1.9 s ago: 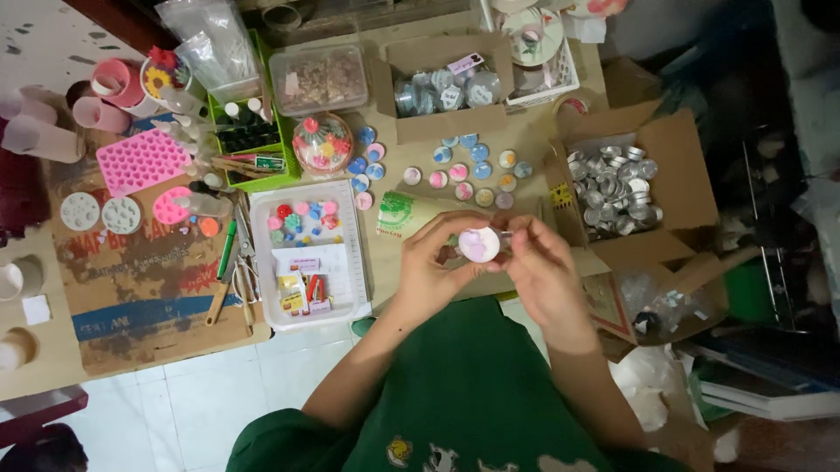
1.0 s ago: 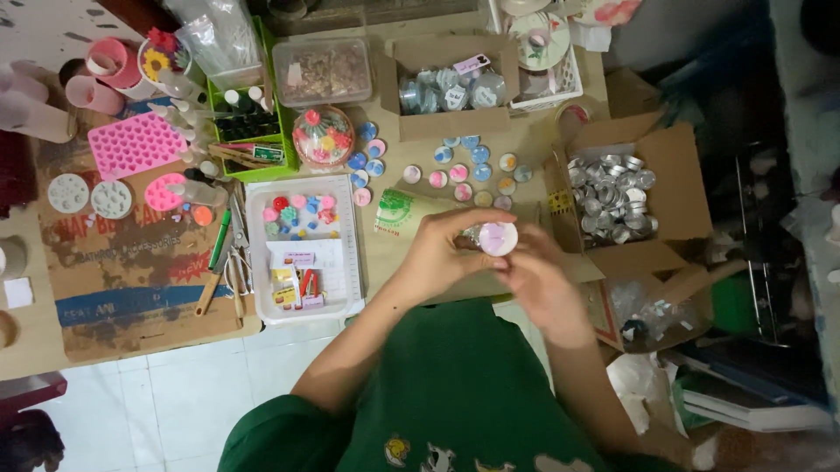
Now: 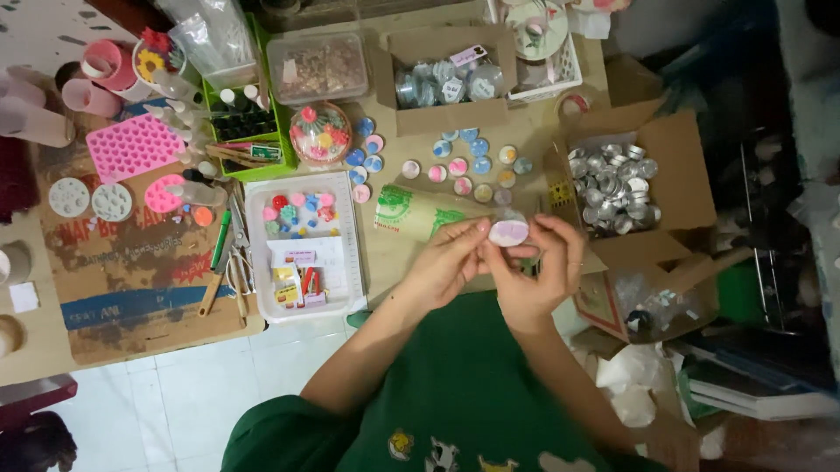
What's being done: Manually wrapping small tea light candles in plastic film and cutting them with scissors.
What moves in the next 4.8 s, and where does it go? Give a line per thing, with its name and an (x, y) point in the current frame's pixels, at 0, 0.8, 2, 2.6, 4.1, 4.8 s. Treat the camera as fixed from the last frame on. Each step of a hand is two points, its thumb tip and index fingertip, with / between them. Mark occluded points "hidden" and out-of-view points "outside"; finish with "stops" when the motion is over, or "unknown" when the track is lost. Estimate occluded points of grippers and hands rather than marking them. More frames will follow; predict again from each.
purple and white tea light candle: (508, 232) (509, 267) (472, 217) (520, 162) (502, 135) (502, 135)
left hand: (490, 216)/(511, 223) (491, 258)/(511, 256) (470, 204)/(472, 209) (435, 169)/(439, 175) (438, 258)/(439, 244) (435, 250)/(435, 249)
right hand: (489, 227)/(527, 223) (549, 218)/(530, 226) (464, 236)/(473, 202) (507, 162)/(527, 151) (438, 248)/(440, 244) (401, 183)/(400, 163)

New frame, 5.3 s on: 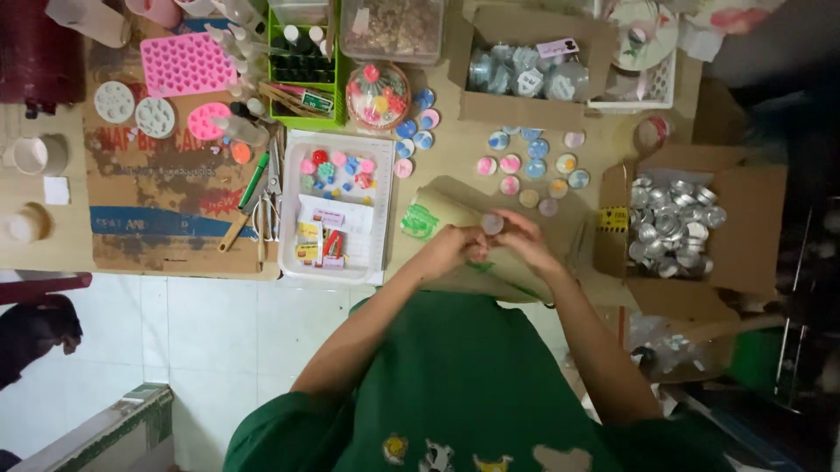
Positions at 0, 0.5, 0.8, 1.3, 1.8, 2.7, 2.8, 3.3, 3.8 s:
purple and white tea light candle: (492, 224) (482, 241) (484, 247) (486, 248) (489, 251) (486, 250) (488, 248) (496, 236) (494, 233)
black-handled scissors: (574, 252) (574, 252) (574, 252) (574, 252) (574, 252) (571, 273) (569, 273) (550, 378) (542, 309)
left hand: (486, 253)/(482, 252) (487, 244)/(485, 243) (493, 229)/(490, 226) (491, 227)/(494, 219) (494, 228)/(494, 229) (492, 240)/(485, 240) (494, 237)/(486, 239) (497, 225)/(498, 228) (498, 223)/(498, 222)
right hand: (496, 235)/(494, 210) (499, 238)/(485, 235) (494, 264)/(480, 234) (480, 258)/(487, 237) (485, 260)/(492, 240) (555, 303)/(570, 297) (551, 299)/(564, 297) (559, 403)/(542, 396) (563, 312)/(518, 330)

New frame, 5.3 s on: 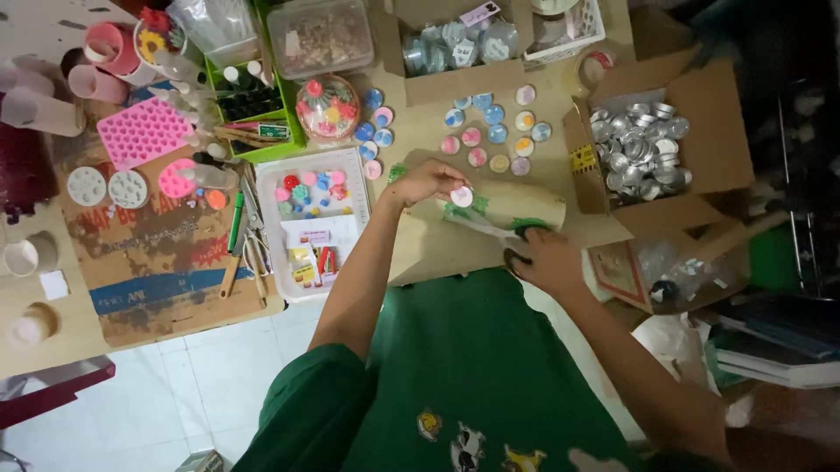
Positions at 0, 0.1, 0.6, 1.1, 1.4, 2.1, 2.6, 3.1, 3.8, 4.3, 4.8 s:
purple and white tea light candle: (461, 195) (462, 192) (468, 166) (493, 173) (503, 175) (529, 187) (541, 201) (537, 210) (561, 231) (558, 228) (589, 220)
black-handled scissors: (500, 233) (491, 234) (497, 232) (563, 221) (566, 201) stops
left hand: (464, 184)/(466, 179) (463, 178)/(466, 175) (461, 156)/(462, 150) (472, 166)/(479, 168) (476, 168)/(483, 168) (506, 167)/(514, 163) (549, 234)/(540, 181) (550, 238)/(527, 196) (571, 254)/(560, 205) (559, 270)/(571, 209) (562, 245)/(567, 152)
right hand: (512, 255)/(528, 237) (508, 254)/(521, 245) (506, 258)/(521, 251) (556, 239)/(572, 236) (585, 217)/(585, 211) (548, 187)/(535, 186) (553, 193)/(560, 198) (568, 198)/(556, 200) (556, 214)/(547, 227) (547, 247)/(589, 206) (561, 227)/(600, 197)

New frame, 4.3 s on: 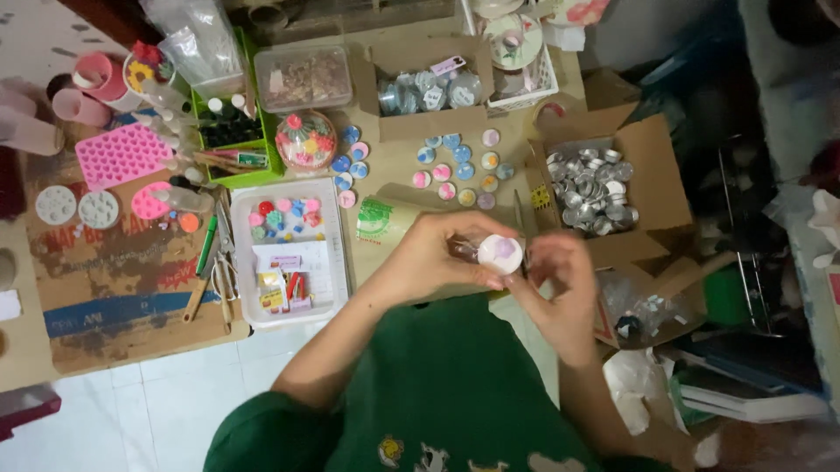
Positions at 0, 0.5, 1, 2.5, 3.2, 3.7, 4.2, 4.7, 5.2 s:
purple and white tea light candle: (500, 254) (526, 247) (505, 243) (454, 243) (405, 174) (397, 167) stops
roll of plastic film with green print: (438, 233) (438, 233) (438, 233) (438, 233) (448, 246) (440, 269) (418, 267) (423, 272) (410, 254)
left hand: (503, 293)/(512, 238) (507, 271)/(511, 190) (491, 228)/(507, 225) (455, 225)/(454, 230) (396, 165)/(392, 165) (363, 234)/(362, 248) (333, 262)/(338, 257) (353, 259)/(349, 240) (480, 254)/(482, 246)
right hand: (498, 275)/(534, 238) (508, 255)/(538, 228) (491, 259)/(525, 235) (441, 260)/(447, 216) (527, 255)/(535, 251) (507, 256)/(516, 265) (482, 283)/(495, 274) (481, 261)/(485, 262) (470, 208)/(473, 205)

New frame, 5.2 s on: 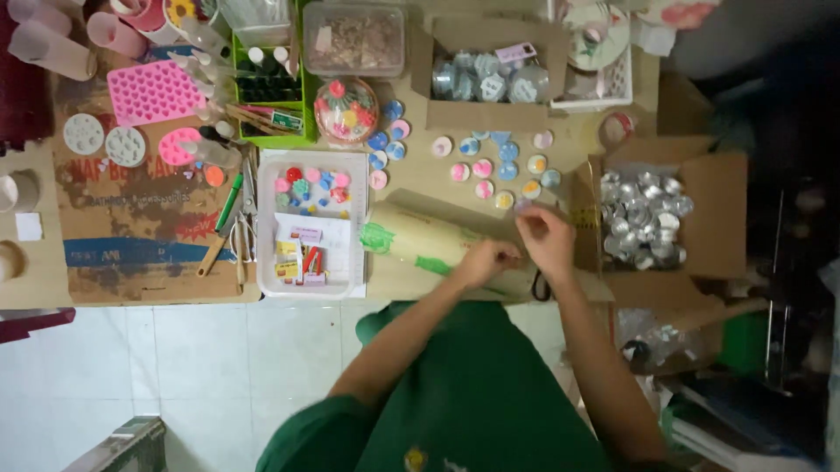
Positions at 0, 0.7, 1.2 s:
blue and white tea light candle: (470, 146) (472, 149) (554, 234)
left hand: (514, 265)/(518, 257) (525, 281)/(521, 275) (522, 273)/(526, 266)
right hand: (516, 219)/(520, 216) (461, 163)/(479, 154) (534, 247)/(556, 221)

